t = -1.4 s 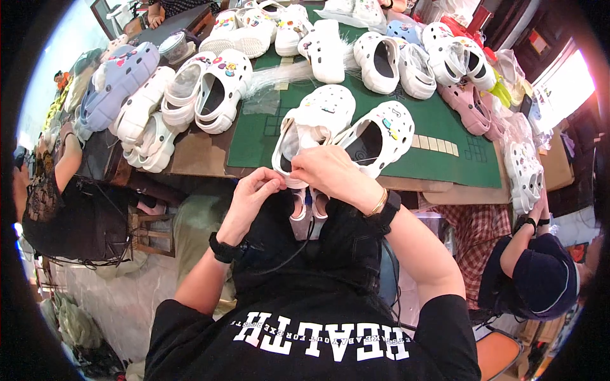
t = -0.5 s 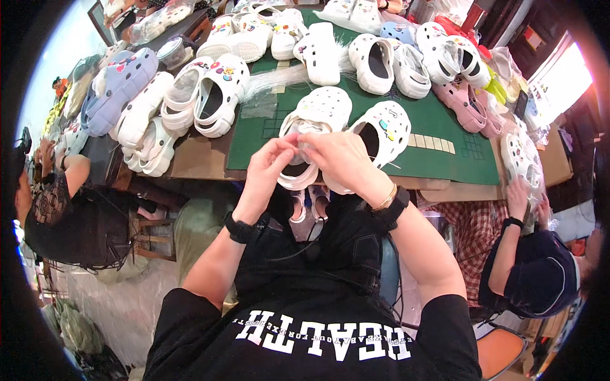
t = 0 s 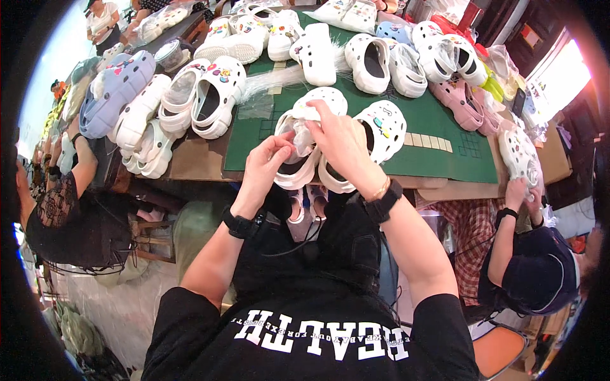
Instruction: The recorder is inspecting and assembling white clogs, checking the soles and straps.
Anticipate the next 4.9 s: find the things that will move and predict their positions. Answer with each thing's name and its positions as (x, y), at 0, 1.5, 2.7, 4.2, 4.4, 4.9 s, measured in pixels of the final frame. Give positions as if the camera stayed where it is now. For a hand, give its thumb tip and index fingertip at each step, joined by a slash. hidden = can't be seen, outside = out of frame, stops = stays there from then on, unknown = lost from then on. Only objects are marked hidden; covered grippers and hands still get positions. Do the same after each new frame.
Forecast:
white clog with plain perforated top: (307, 135) (308, 134) (313, 134) (308, 138) (316, 147) (340, 152)
white clog with pastel charms: (372, 141) (372, 141) (372, 141) (372, 141) (375, 142) (394, 155)
small clear plastic bag: (302, 139) (303, 142) (307, 145) (292, 151) (308, 165) (337, 176)
left hand: (289, 148)/(293, 150) (295, 134)/(299, 131) (300, 125)/(296, 121) (279, 164)/(265, 138) (299, 175)/(283, 148) (327, 192)/(316, 161)
right hand: (307, 126)/(314, 117) (314, 133)/(319, 109) (322, 114)/(323, 120) (449, 134)/(451, 124) (351, 161)/(358, 142) (361, 187)/(370, 143)

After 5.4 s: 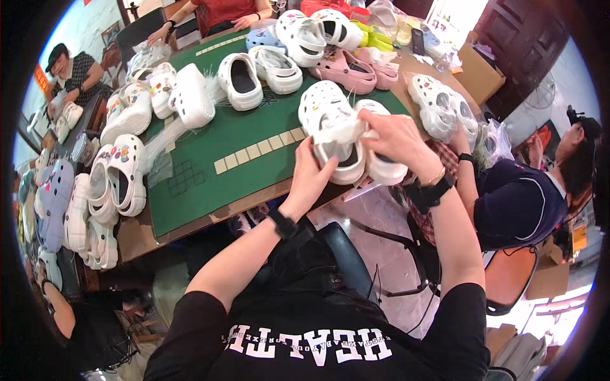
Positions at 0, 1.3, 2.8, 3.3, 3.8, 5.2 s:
white clog with plain perforated top: (332, 130) (354, 110) stops
white clog with pastel charms: (381, 143) (403, 125) stops
left hand: (334, 159)/(311, 138) (245, 287)/(246, 274) (247, 291)/(253, 282) (253, 295)/(261, 289) (255, 289)/(264, 281) (270, 300)/(273, 290)
right hand: (365, 138)/(363, 120) (255, 273)/(255, 274) (260, 303)/(254, 294) (260, 309)/(261, 308) (262, 302)/(261, 301) (286, 299)/(283, 298)

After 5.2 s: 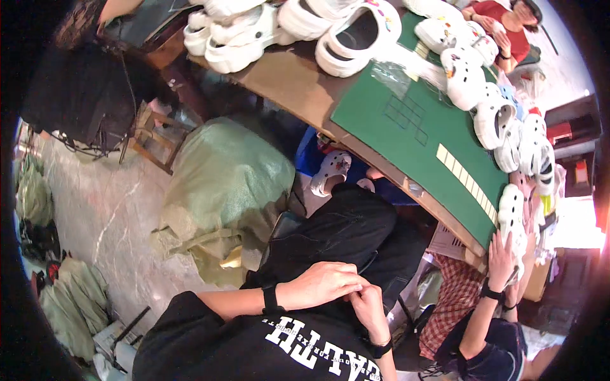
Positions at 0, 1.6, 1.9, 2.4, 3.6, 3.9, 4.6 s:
white clog with pink and black charms: (315, 13) (315, 13) (315, 13) (315, 13) (329, 10) hidden hidden
thin clear plastic tie: hidden (355, 260) (367, 250) (386, 256) (418, 274) (416, 271) (414, 272)
left hand: (357, 290)/(365, 283) (331, 233)/(337, 234) (295, 199)/(301, 202) (325, 224)/(322, 228) (334, 2)/outside unknown
right hand: (347, 289)/(342, 284) (378, 284)/(376, 280) (423, 292)/(417, 287) (442, 304)/(450, 290) (411, 279)/(409, 280) (410, 276)/(409, 276) (405, 282)/(404, 281)

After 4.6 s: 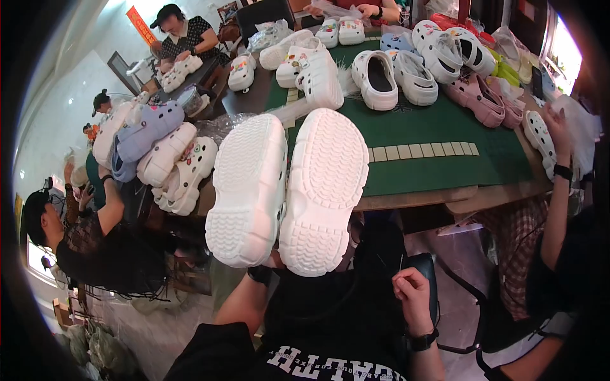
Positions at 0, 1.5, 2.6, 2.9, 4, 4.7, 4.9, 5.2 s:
white clog with pink and black charms: hidden hidden (279, 176) (290, 167) (294, 166) (292, 170) (292, 170) (297, 165)
crumpled clear plastic wad: hidden hidden (256, 173) (256, 173) (290, 166) (221, 138) (241, 147) (241, 147)
thin clear plastic tie: (400, 265) (383, 274) (379, 268) (376, 268) (340, 225) (355, 213) (378, 207) (365, 227)
right hand: (397, 279)/(396, 278) (382, 288)/(380, 287) (379, 282)/(376, 281) (376, 281)/(374, 279) (347, 233)/(347, 230) (362, 223)/(363, 217) (385, 216)/(386, 212) (374, 238)/(374, 234)

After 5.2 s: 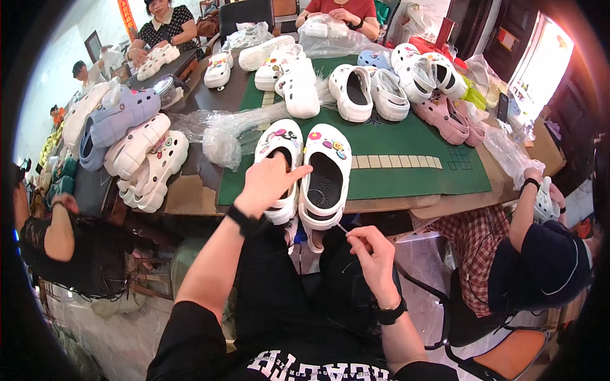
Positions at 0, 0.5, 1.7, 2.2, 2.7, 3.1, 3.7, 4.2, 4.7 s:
white clog with pink and black charms: (279, 167) (272, 163) (336, 229) (345, 246) (350, 249) (351, 252) (355, 250) (373, 248) (258, 171)
white clog with multicolored charms: (325, 176) (324, 171) (258, 230) (259, 240) (241, 244) (235, 246) (251, 243) (292, 237) (306, 174)
thin clear plastic tie: (343, 230) (360, 244) (372, 278) (395, 300) (412, 316) (417, 322) (424, 299) (417, 272) (371, 213)
left hand: (308, 169)/(280, 172) (288, 178)/(275, 185) (272, 216)/(286, 208) (298, 223)/(313, 214) (280, 242)/(298, 234) (291, 235)/(310, 228) (291, 244)/(310, 235) (294, 248)/(313, 235) (286, 168)/(272, 176)
right hand: (352, 240)/(352, 236) (366, 256)/(365, 252) (369, 283)/(366, 280) (385, 310)/(381, 305) (394, 327)/(386, 319) (396, 330)/(388, 320) (399, 312)/(393, 306) (395, 290)/(392, 287) (386, 225)/(384, 222)

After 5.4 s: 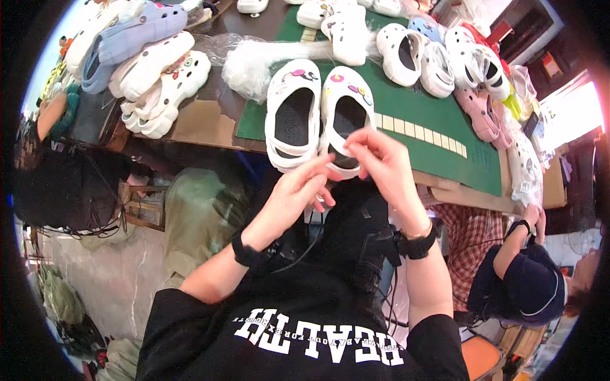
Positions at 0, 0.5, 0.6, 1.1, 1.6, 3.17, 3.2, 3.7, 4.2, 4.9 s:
thin clear plastic tie: (339, 149) (350, 147) (348, 145) (343, 124) (344, 132) (340, 149) (340, 148) (342, 152) (304, 141) (291, 149)
left hand: (323, 177)/(332, 156) (333, 148)/(343, 135) (335, 147)/(345, 133) (304, 159)/(307, 158) (302, 163)/(306, 150) (330, 166)/(329, 144) (330, 166)/(329, 144) (333, 160)/(341, 159) (317, 180)/(323, 185) (282, 189)/(284, 195)
right hand: (351, 150)/(349, 147) (370, 123)/(365, 122) (365, 130)/(357, 129) (367, 115)/(360, 110) (371, 126)/(369, 126) (363, 142)/(361, 142) (361, 146)/(358, 145) (355, 151)/(350, 150) (322, 130)/(320, 123) (300, 131)/(302, 135)

